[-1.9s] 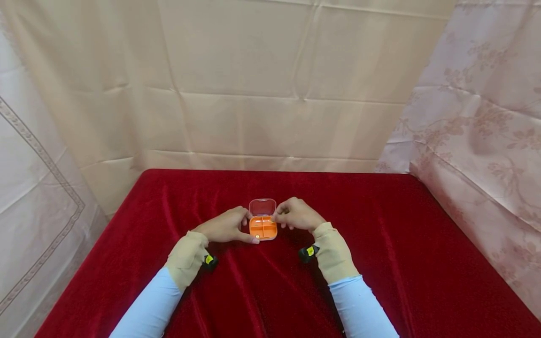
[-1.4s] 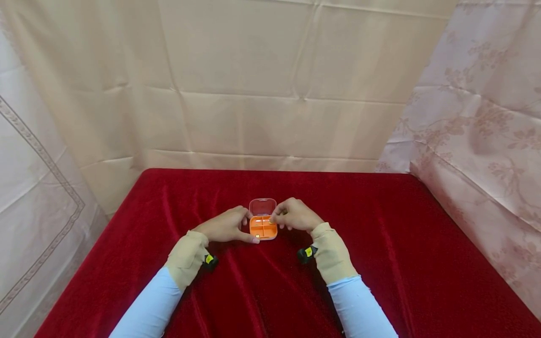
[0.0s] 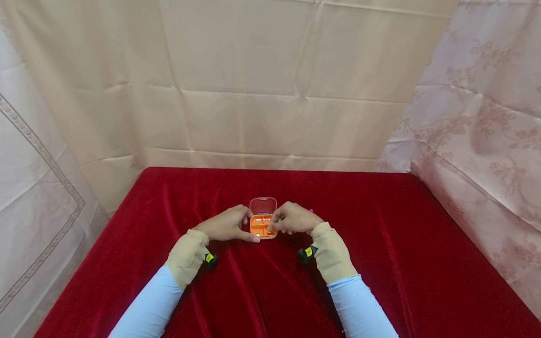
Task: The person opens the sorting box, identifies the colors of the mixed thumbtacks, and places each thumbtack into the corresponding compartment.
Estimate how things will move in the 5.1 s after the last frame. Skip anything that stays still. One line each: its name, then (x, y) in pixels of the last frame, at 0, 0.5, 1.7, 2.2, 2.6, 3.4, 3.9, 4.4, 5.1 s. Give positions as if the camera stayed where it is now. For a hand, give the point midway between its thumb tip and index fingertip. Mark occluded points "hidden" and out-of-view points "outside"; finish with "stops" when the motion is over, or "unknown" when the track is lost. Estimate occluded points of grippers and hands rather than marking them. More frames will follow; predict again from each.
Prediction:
right hand: (272, 229) (271, 229) (277, 221) (280, 219) (284, 217) (294, 211) (303, 208) (308, 207) (312, 207)

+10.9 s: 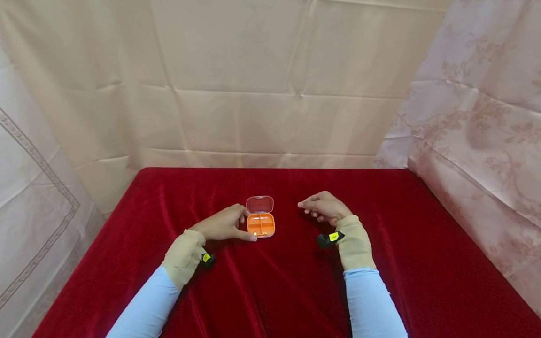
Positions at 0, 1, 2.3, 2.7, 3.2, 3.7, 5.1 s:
pink thumbtack: (299, 205) (292, 208) (284, 210) (281, 211) (279, 212) (277, 213) (271, 216)
right hand: (300, 207) (293, 209) (286, 212) (283, 212) (280, 213) (278, 213) (272, 218)

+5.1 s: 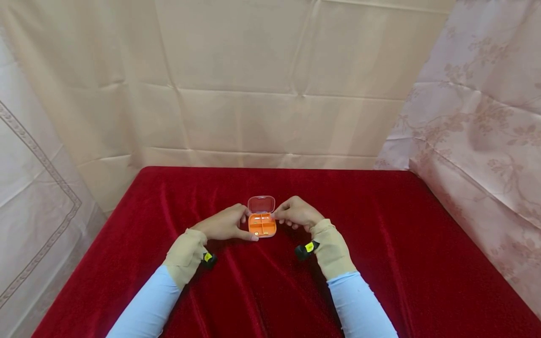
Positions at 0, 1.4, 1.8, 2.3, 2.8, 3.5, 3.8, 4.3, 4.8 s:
right hand: (273, 218) (272, 216) (275, 202) (272, 201) (272, 201) (271, 202) (271, 203) (273, 207) (272, 211)

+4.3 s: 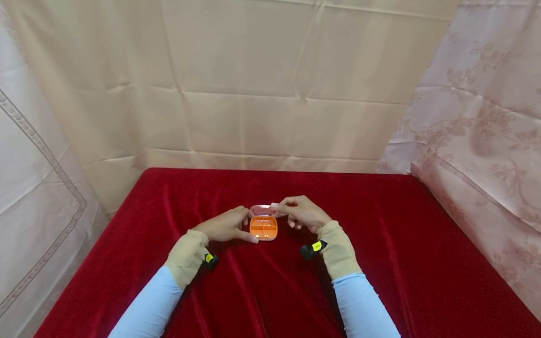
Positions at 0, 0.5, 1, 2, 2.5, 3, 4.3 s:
right hand: (275, 209) (274, 213) (274, 215) (273, 221) stops

